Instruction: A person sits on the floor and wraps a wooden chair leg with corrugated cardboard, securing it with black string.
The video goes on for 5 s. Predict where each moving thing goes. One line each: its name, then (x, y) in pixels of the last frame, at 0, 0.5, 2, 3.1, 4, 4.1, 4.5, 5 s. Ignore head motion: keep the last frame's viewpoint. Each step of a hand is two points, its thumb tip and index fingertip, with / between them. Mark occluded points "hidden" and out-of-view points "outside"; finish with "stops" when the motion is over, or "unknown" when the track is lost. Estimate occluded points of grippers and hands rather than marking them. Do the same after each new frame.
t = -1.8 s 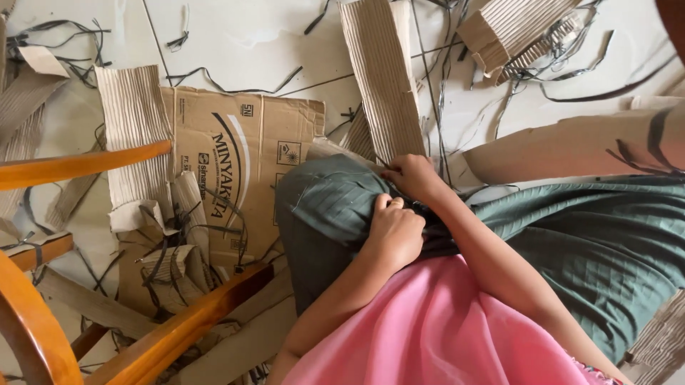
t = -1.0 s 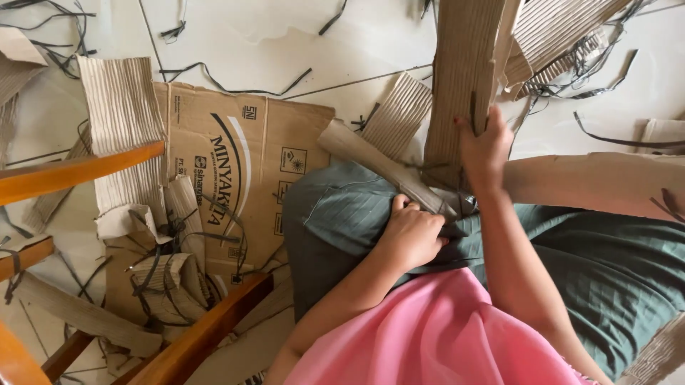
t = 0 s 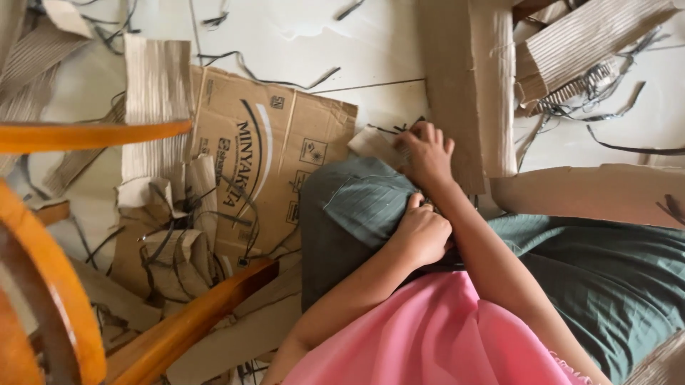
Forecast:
left hand: (447, 240)/(440, 239) (432, 263)/(439, 258) (330, 306)/(337, 314) (237, 293)/(213, 287) (243, 211)/(243, 220) (243, 217)/(247, 225) (228, 272)/(215, 267) (311, 252)/(313, 249)
right hand: (400, 172)/(400, 146) (397, 155)/(395, 148) (284, 228)/(287, 227) (254, 296)/(268, 289) (299, 255)/(294, 226) (295, 253)/(291, 227) (296, 261)/(295, 248) (283, 262)/(302, 241)

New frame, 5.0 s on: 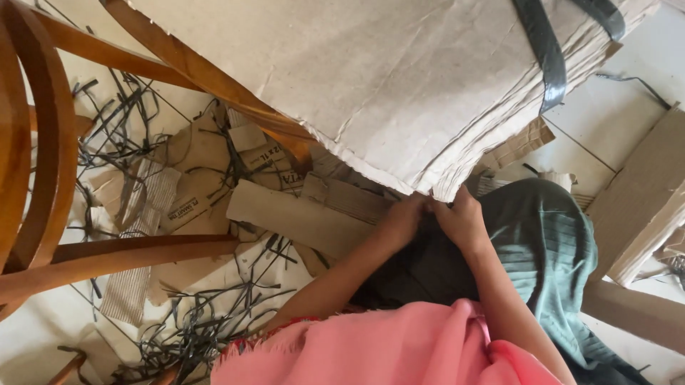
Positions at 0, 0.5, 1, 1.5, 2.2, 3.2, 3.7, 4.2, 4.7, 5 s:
black string: hidden hidden hidden hidden (479, 235) (457, 222) (460, 218) (519, 229) (495, 235) (493, 238)
left hand: (433, 208)/(434, 207) (395, 175)/(390, 169) (376, 185)/(374, 181) (389, 228)/(385, 232) (470, 250)/(465, 247) (424, 165)/(415, 162) (413, 184)/(408, 182) (504, 224)/(511, 223) (494, 236)/(498, 233) (492, 228)/(493, 203)
right hand: (429, 194)/(448, 193) (425, 196)/(434, 197) (414, 189)/(428, 182) (408, 173)/(411, 174) (481, 225)/(478, 236) (440, 213)/(441, 235) (442, 206)/(440, 230) (528, 227)/(506, 235) (488, 241)/(500, 223) (487, 247)/(490, 235)

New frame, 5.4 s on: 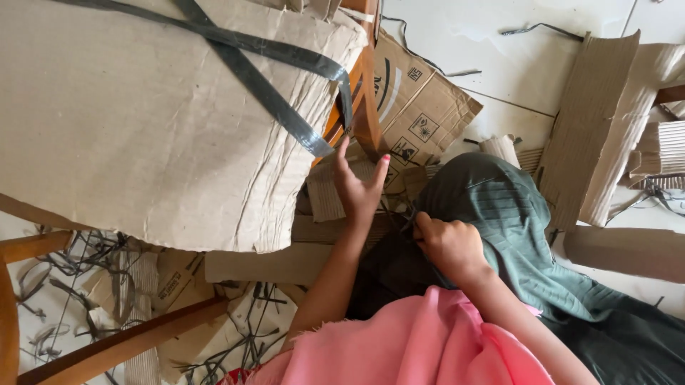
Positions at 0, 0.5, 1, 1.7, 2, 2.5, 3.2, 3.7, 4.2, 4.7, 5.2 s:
black string: (415, 220) (455, 212) (484, 242) (571, 264) (620, 250) (559, 222) outside outside (669, 240) (599, 238) (612, 254)
left hand: (386, 156)/(346, 138) (379, 126)/(365, 119) (368, 135)/(354, 120) (493, 190)/(488, 156) (637, 236)/(643, 227) (623, 206)/(627, 189) outside/(682, 318) (637, 276)/(633, 266) outside/(681, 189) (573, 218)/(575, 214) (615, 238)/(619, 246)
right hand: (422, 243)/(425, 232) (452, 215)/(453, 225) (483, 221)/(484, 236) (557, 248)/(544, 259) (586, 252)/(577, 255) (519, 267)/(551, 234) outside outside outside/(684, 251) (660, 277)/(659, 271) (612, 265)/(613, 263)

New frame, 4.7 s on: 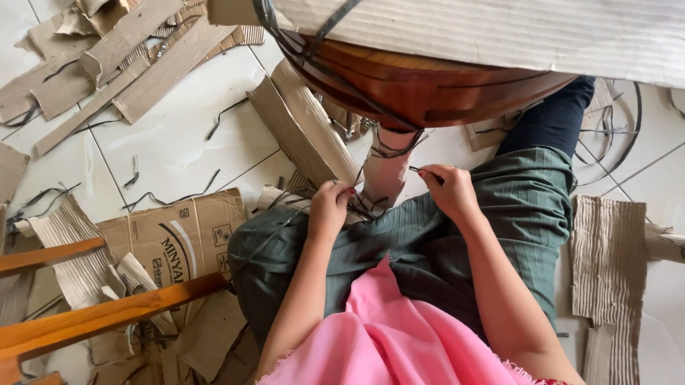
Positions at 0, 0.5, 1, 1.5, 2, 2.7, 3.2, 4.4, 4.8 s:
black string: (375, 187) (382, 193) (381, 195) (384, 201) (383, 203) (382, 193) (384, 198) (386, 178) (380, 175)
left hand: (351, 192)/(351, 188) (372, 184)/(378, 185) (369, 210)/(374, 212) (378, 200)/(386, 209) (384, 205)/(393, 204) (385, 191)/(376, 181) (380, 194)/(383, 198) (358, 152)/(367, 152) (376, 171)/(377, 173)
right hand: (423, 172)/(420, 169) (390, 199)/(390, 196) (388, 199)/(391, 200) (389, 215)/(394, 217) (388, 214)/(388, 200) (396, 200)/(388, 202) (397, 200)/(391, 204) (416, 200)/(414, 206) (409, 205)/(408, 210)

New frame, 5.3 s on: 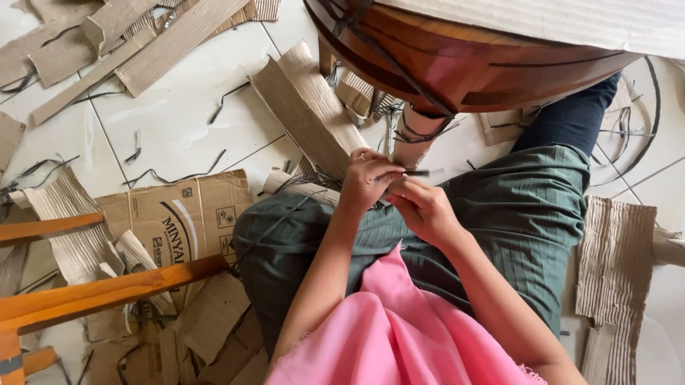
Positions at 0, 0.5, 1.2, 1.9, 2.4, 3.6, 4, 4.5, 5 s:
black string: (401, 174) (392, 161) (396, 164) (394, 169) (393, 169) (405, 169) stops
black string: hidden hidden hidden hidden hidden (392, 202) (399, 185) (424, 201) (418, 210)
left hand: (402, 172)/(402, 170) (396, 166)/(393, 166) (396, 176)/(381, 150) (391, 175)/(377, 157) (385, 169)/(368, 165) (383, 199)/(388, 194) (360, 189)/(357, 185) (417, 216)/(418, 204) (403, 202)/(397, 207)
right hand: (390, 194)/(390, 197) (404, 173)/(400, 171) (406, 172)/(401, 170) (401, 179)/(400, 175) (406, 175)/(403, 172) (409, 198)/(407, 194) (458, 177)/(458, 182) (460, 174)/(464, 184) (433, 219)/(435, 214)

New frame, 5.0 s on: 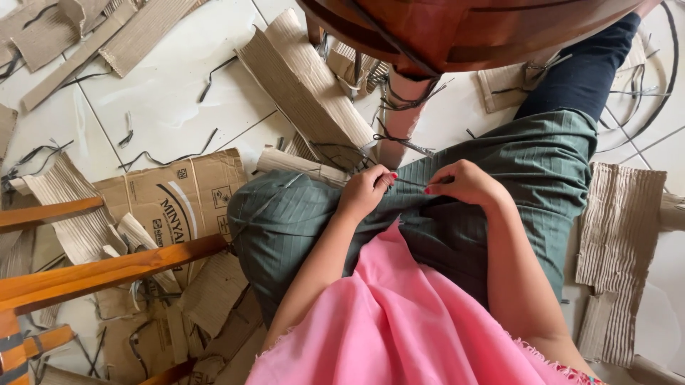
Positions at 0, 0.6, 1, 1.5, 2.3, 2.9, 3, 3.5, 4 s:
black string: (412, 183) (468, 123) hidden hidden hidden hidden hidden hidden hidden
black string: hidden (364, 151) (360, 152) (375, 157) (384, 174) (395, 182) (394, 179) (392, 168) (393, 164)
left hand: (396, 175)/(390, 181) (363, 170)/(351, 161) (356, 156)/(354, 144) (368, 147)/(353, 114) (364, 178)/(369, 180) (396, 174)/(394, 175) (391, 174)/(397, 174) (386, 168)/(396, 163) (382, 168)/(393, 159)
right hand: (427, 191)/(430, 187) (499, 133)/(498, 129) (482, 95)/(476, 92) (431, 114)/(430, 118) (410, 165)/(408, 159) (398, 198)/(403, 201) (394, 194)/(394, 198) (402, 170)/(402, 161) (393, 167)/(395, 163)

